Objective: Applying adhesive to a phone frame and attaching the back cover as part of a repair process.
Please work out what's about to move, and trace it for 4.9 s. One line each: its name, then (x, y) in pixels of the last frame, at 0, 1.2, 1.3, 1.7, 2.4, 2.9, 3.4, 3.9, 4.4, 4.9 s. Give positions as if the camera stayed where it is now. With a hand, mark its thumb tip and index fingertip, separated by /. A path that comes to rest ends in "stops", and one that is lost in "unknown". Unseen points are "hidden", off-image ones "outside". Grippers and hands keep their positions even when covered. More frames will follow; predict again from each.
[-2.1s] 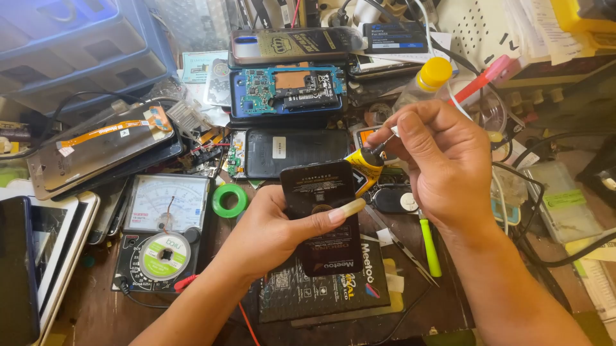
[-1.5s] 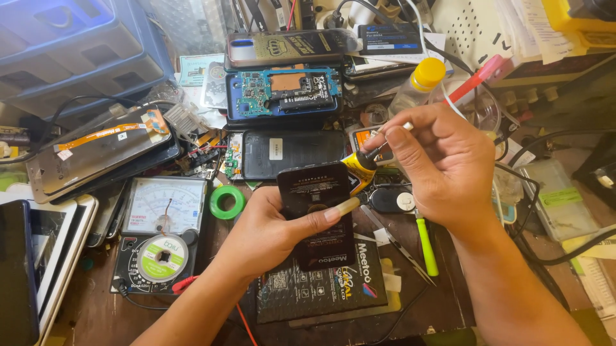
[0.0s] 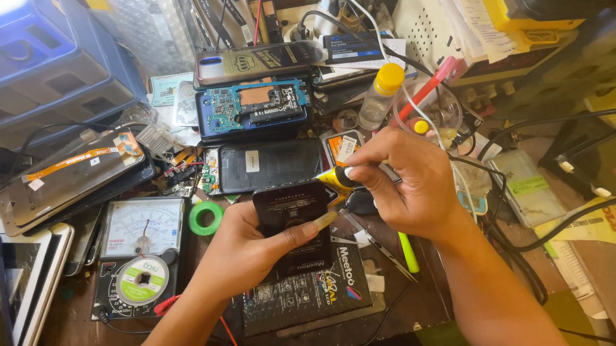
black smartphone with Meetoo screen film and open back: (294, 227) (254, 192) (251, 203) (299, 239) (301, 236) (304, 235) (319, 220) (327, 217) (319, 213) (314, 210)
yellow T-7000 glue tube: (336, 183) (535, 80) (538, 79) (483, 92) (438, 119) (443, 118) stops
left hand: (319, 228)/(327, 204) (286, 193)/(283, 177) (296, 201)/(290, 186) (310, 244)/(324, 219) (336, 245)/(338, 242) (332, 246)/(327, 254) (347, 238)/(339, 243) (261, 186)/(234, 165) (321, 225)/(328, 191) (313, 219)/(321, 187)
right hand: (354, 168)/(353, 162) (601, 62)/outside outside (498, 59)/(538, 70) (404, 131)/(423, 109) (319, 235)/(308, 170) (333, 228)/(325, 152) (340, 221)/(339, 146) (332, 220)/(335, 151) (336, 217)/(340, 158)

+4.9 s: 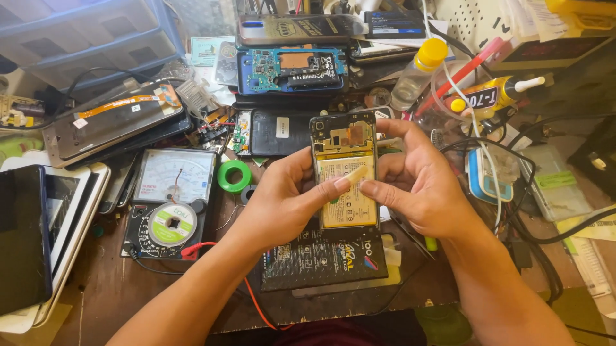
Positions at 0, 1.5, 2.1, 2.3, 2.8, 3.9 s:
left hand: (348, 181)/(355, 155) (345, 178)/(350, 156) (343, 178)/(350, 145) (342, 176)/(350, 146) (341, 176)/(337, 162) (341, 174)/(332, 162)

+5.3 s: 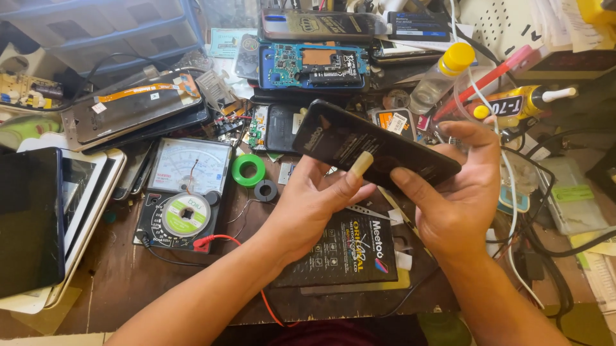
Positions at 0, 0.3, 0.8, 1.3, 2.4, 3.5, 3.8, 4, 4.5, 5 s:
black smartphone with Meetoo screen film and open back: (375, 150) (348, 171) (346, 171) (342, 171) (334, 167) (341, 167) (337, 165) (340, 169) (340, 168) (329, 159)
left hand: (359, 172)/(351, 146) (348, 164)/(363, 139) (343, 163)/(351, 139) (353, 172)/(352, 155) (345, 168)/(350, 164) (350, 171)/(349, 157) (343, 165)/(345, 151) (348, 172)/(349, 162) (347, 171)/(344, 151) (329, 158)/(328, 139)
right hand: (398, 173)/(447, 132) (374, 187)/(404, 135) (390, 177)/(440, 138) (407, 173)/(445, 142) (428, 188)/(434, 151) (439, 226)/(416, 149) (461, 226)/(431, 152) (439, 233)/(411, 155) (457, 237)/(422, 158) (529, 237)/(493, 159)

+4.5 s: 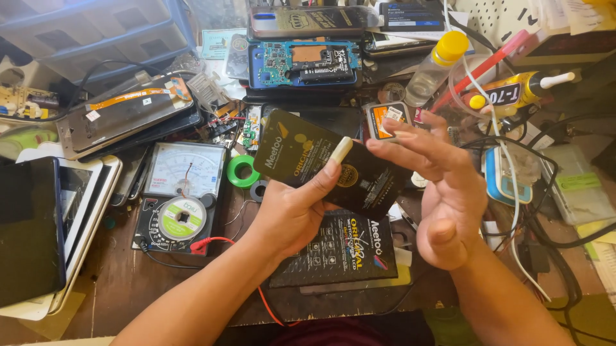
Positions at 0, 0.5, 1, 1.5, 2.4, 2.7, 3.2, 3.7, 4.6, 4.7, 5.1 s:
black smartphone with Meetoo screen film and open back: (330, 163) (319, 155) (326, 162) (329, 164) (321, 157) (350, 217) (354, 224) (342, 184) (350, 198) stops
left hand: (336, 166)/(334, 146) (317, 154)/(318, 134) (329, 163)/(328, 144) (333, 162)/(333, 147) (339, 158)/(345, 135) (382, 229)/(377, 214) (379, 238)/(367, 224) (358, 183)/(359, 172) (337, 174)/(367, 159) (340, 165)/(369, 147) (344, 164)/(368, 150)
right hand: (439, 229)/(407, 149) (513, 225)/(479, 147) (484, 245)/(427, 155) (471, 233)/(437, 153) (486, 201)/(467, 140) (436, 195)/(465, 131) (367, 199)/(376, 128) (357, 153)/(368, 93) (368, 160)/(389, 112) (366, 160)/(389, 117) (365, 155)/(384, 117)

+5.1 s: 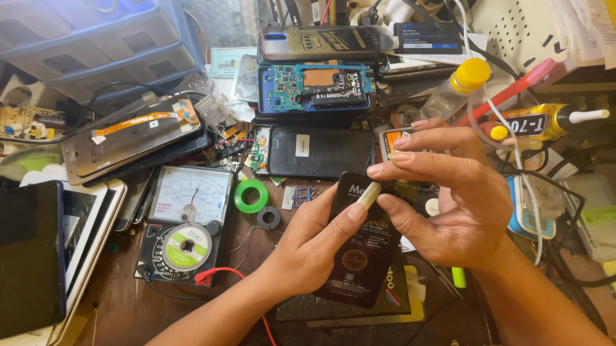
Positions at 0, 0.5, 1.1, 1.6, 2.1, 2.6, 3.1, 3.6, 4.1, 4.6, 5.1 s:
black smartphone with Meetoo screen film and open back: (363, 239) (358, 242) (357, 237) (357, 248) (371, 237) (369, 240) (376, 239) (369, 241) (375, 253) (370, 241) (365, 250)
left hand: (359, 205)/(383, 186) (360, 204)/(383, 183) (355, 201)/(376, 196) (364, 212)/(352, 231) (364, 217)/(384, 196) (365, 224)/(388, 191) (371, 226)/(402, 194) (365, 227)/(385, 202) (376, 241)/(394, 226) (366, 226)/(385, 205) (369, 225)/(389, 191)
right hand: (382, 196)/(405, 161) (382, 193)/(374, 159) (371, 206)/(409, 157) (372, 212)/(364, 164) (382, 217)/(409, 182) (393, 217)/(409, 208) (387, 218)/(442, 189) (386, 215)/(389, 197) (385, 239)/(375, 178) (452, 187)/(497, 170) (437, 224)/(407, 178)

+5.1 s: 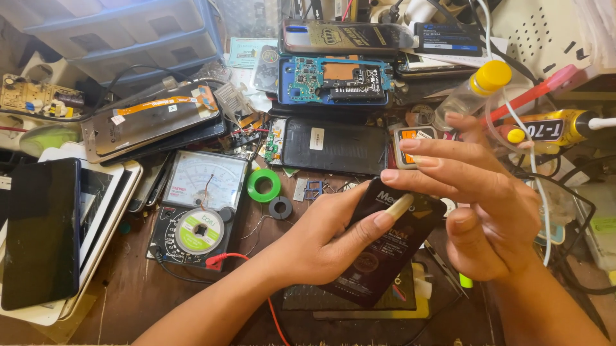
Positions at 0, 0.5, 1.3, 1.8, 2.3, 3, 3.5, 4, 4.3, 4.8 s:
black smartphone with Meetoo screen film and open back: (381, 241) (381, 254) (373, 242) (375, 257) (385, 213) (388, 209) (381, 222) (380, 222) (374, 220) (371, 222)
left hand: (388, 216)/(406, 186) (396, 237)/(409, 223) (389, 213)/(387, 221) (397, 233)/(401, 226) (383, 217)/(395, 191) (390, 218)/(402, 198) (385, 214)/(398, 191) (386, 210)/(390, 189) (381, 204)/(385, 188) (372, 196)/(384, 191)
right hand: (460, 216)/(431, 171) (496, 276)/(392, 177) (459, 191)/(440, 169) (437, 222)/(381, 192) (473, 138)/(550, 111) (515, 172)/(491, 148) (428, 184)/(461, 152) (417, 181)/(452, 152) (412, 178)/(443, 176) (417, 214)/(421, 215)

